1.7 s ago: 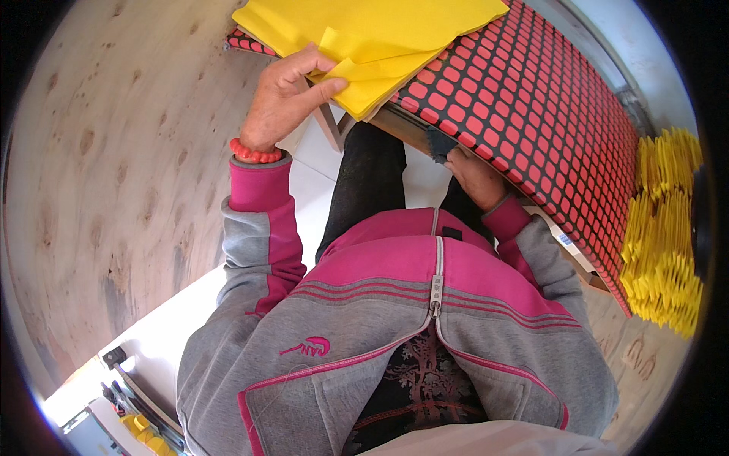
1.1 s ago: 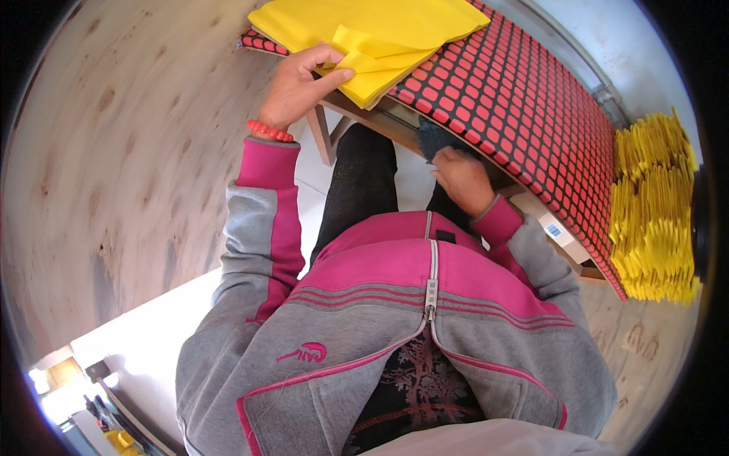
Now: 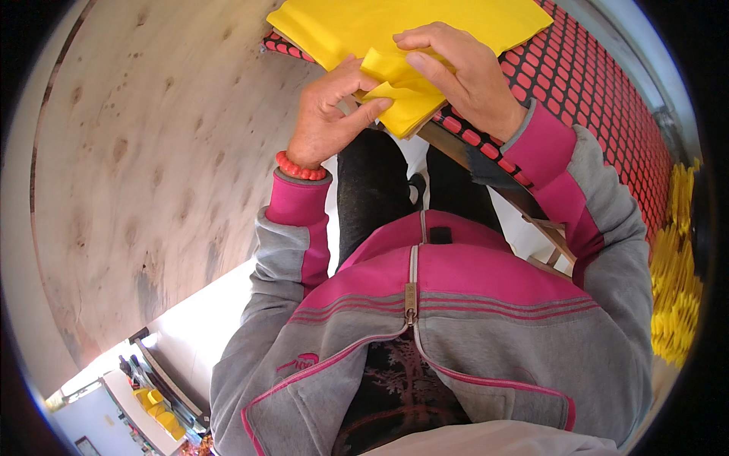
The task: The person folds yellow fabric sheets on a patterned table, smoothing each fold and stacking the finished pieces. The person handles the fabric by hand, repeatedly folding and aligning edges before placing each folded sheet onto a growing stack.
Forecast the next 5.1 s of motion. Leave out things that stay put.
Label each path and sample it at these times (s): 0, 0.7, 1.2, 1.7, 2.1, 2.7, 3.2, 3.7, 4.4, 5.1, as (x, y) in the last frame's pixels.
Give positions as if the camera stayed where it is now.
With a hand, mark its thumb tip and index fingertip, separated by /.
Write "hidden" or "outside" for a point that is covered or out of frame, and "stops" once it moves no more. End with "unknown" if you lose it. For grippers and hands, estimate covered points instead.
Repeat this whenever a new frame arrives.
stack of yellow sheets: (399, 36) (400, 49) (400, 55) (401, 44) (398, 45) (396, 47) (395, 46) (395, 48) (395, 49) (404, 45)
right hand: (414, 60)/(410, 48) (416, 63)/(424, 56) (426, 51)/(427, 45) (412, 70)/(420, 67) (407, 76)/(418, 67) (410, 87)/(412, 63) (410, 88)/(409, 55) (409, 90)/(413, 59) (414, 80)/(420, 52) (507, 189)/(507, 174)

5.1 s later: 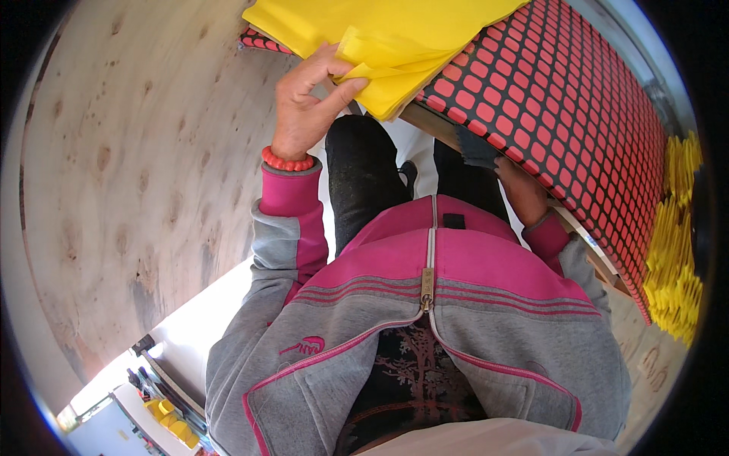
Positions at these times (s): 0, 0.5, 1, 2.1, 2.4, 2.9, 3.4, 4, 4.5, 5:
stack of yellow sheets: (382, 27) (381, 31) (379, 30) (371, 37) (380, 44) (381, 45) (382, 41) (378, 42) stops
left hand: (360, 81)/(351, 72) (360, 80)/(350, 70) (358, 74)/(356, 64) (368, 78)/(354, 56) (349, 58)/(343, 48) (331, 64)/(343, 63) (346, 86)/(358, 72) (346, 77)/(358, 70) (347, 78)/(349, 78) (346, 76)/(344, 77)
right hand: (500, 169)/(499, 153) (496, 161)/(498, 152) (414, 75)/(416, 52) (387, 58)/(393, 45) (406, 98)/(409, 86) (399, 104)/(387, 87) (394, 82)/(398, 73) (394, 85)/(396, 75) (395, 85)/(393, 70) (397, 78)/(399, 64)

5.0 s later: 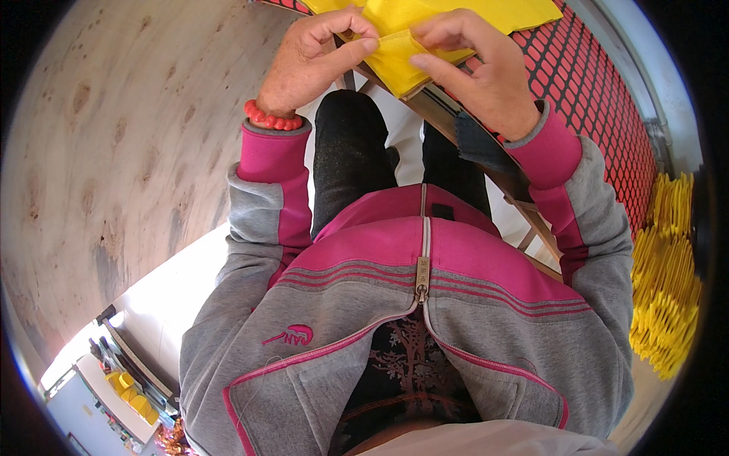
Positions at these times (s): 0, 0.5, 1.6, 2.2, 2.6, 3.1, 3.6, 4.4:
stack of yellow sheets: (403, 18) (402, 18) (405, 17) (405, 20) (410, 39) (413, 22) (420, 29) (412, 24)
left hand: (364, 44)/(362, 45) (361, 44)/(361, 42) (361, 41)/(362, 40) (375, 57)/(376, 41) (377, 19)/(374, 13) (350, 16)/(355, 23) (358, 33)/(379, 31) (376, 53)/(377, 47)
right hand: (422, 57)/(427, 43) (420, 58)/(427, 44) (417, 60)/(423, 51) (420, 36)/(426, 26) (449, 192)/(451, 182) (485, 152)/(490, 146) (451, 116)/(452, 102) (425, 66)/(424, 52)

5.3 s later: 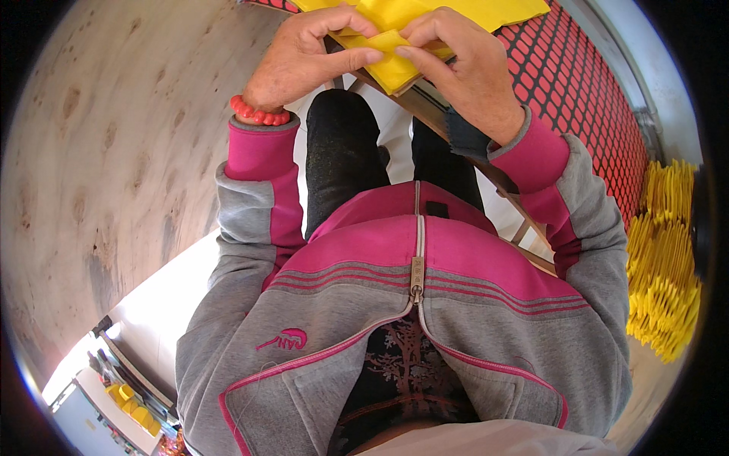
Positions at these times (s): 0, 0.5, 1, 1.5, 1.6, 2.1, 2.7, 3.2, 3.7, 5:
left hand: (365, 57)/(364, 38) (357, 42)/(357, 43) (358, 49)/(356, 45) (364, 56)/(363, 42) (366, 61)/(368, 41) (364, 51)/(358, 44) (372, 56)/(363, 47) (373, 52)/(366, 44) (375, 55)/(368, 43) (366, 34)/(366, 27)
right hand: (408, 52)/(419, 45) (412, 56)/(420, 47) (401, 63)/(407, 37) (406, 55)/(408, 43) (406, 53)/(408, 41) (408, 162)/(408, 155) (482, 152)/(485, 146) (459, 122)/(466, 111) (405, 51)/(421, 43) (426, 184)/(425, 172)

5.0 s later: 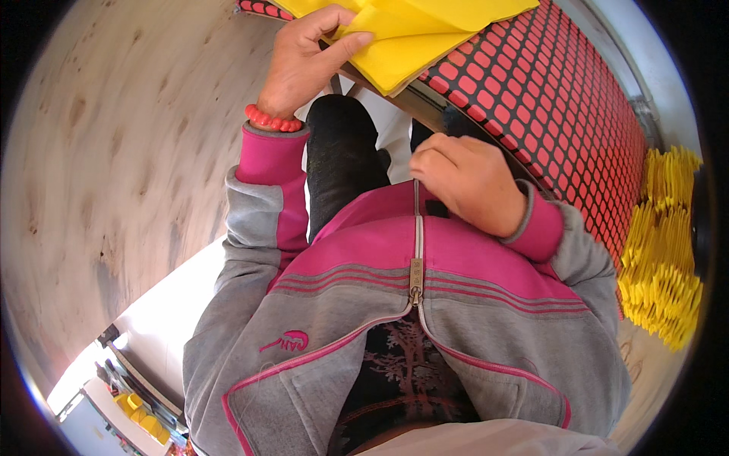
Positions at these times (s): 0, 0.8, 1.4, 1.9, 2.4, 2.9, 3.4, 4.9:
left hand: (360, 39)/(360, 31) (338, 25)/(351, 29) (338, 49)/(357, 42) (360, 53)/(353, 47) (361, 54)/(354, 47) (361, 36)/(357, 37) stops
right hand: (425, 182)/(424, 170) (446, 174)/(460, 164) (409, 68)/(411, 58) (407, 61)/(415, 40) (403, 55)/(409, 42) (414, 79)/(412, 70) (408, 67)/(411, 58) (414, 60)/(419, 50)

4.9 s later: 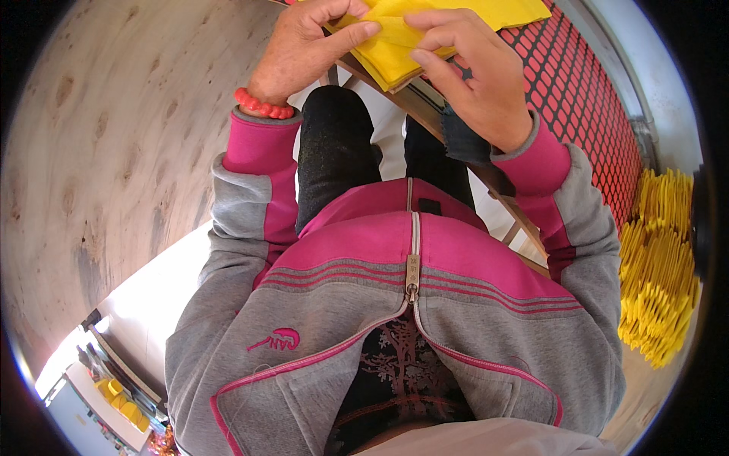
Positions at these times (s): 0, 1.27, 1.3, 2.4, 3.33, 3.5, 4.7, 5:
left hand: (372, 28)/(361, 33) (343, 16)/(357, 18) (344, 18)/(359, 19) (356, 35)/(364, 35) (359, 46)/(357, 42) (359, 44)/(358, 40) (368, 33)/(363, 38) (363, 26)/(359, 31)
right hand: (420, 57)/(426, 47) (470, 160)/(474, 152) (468, 165)/(473, 158) (407, 66)/(404, 52) (407, 54)/(411, 45) (407, 56)/(415, 49) (407, 57)/(415, 48) (407, 50)/(411, 41)

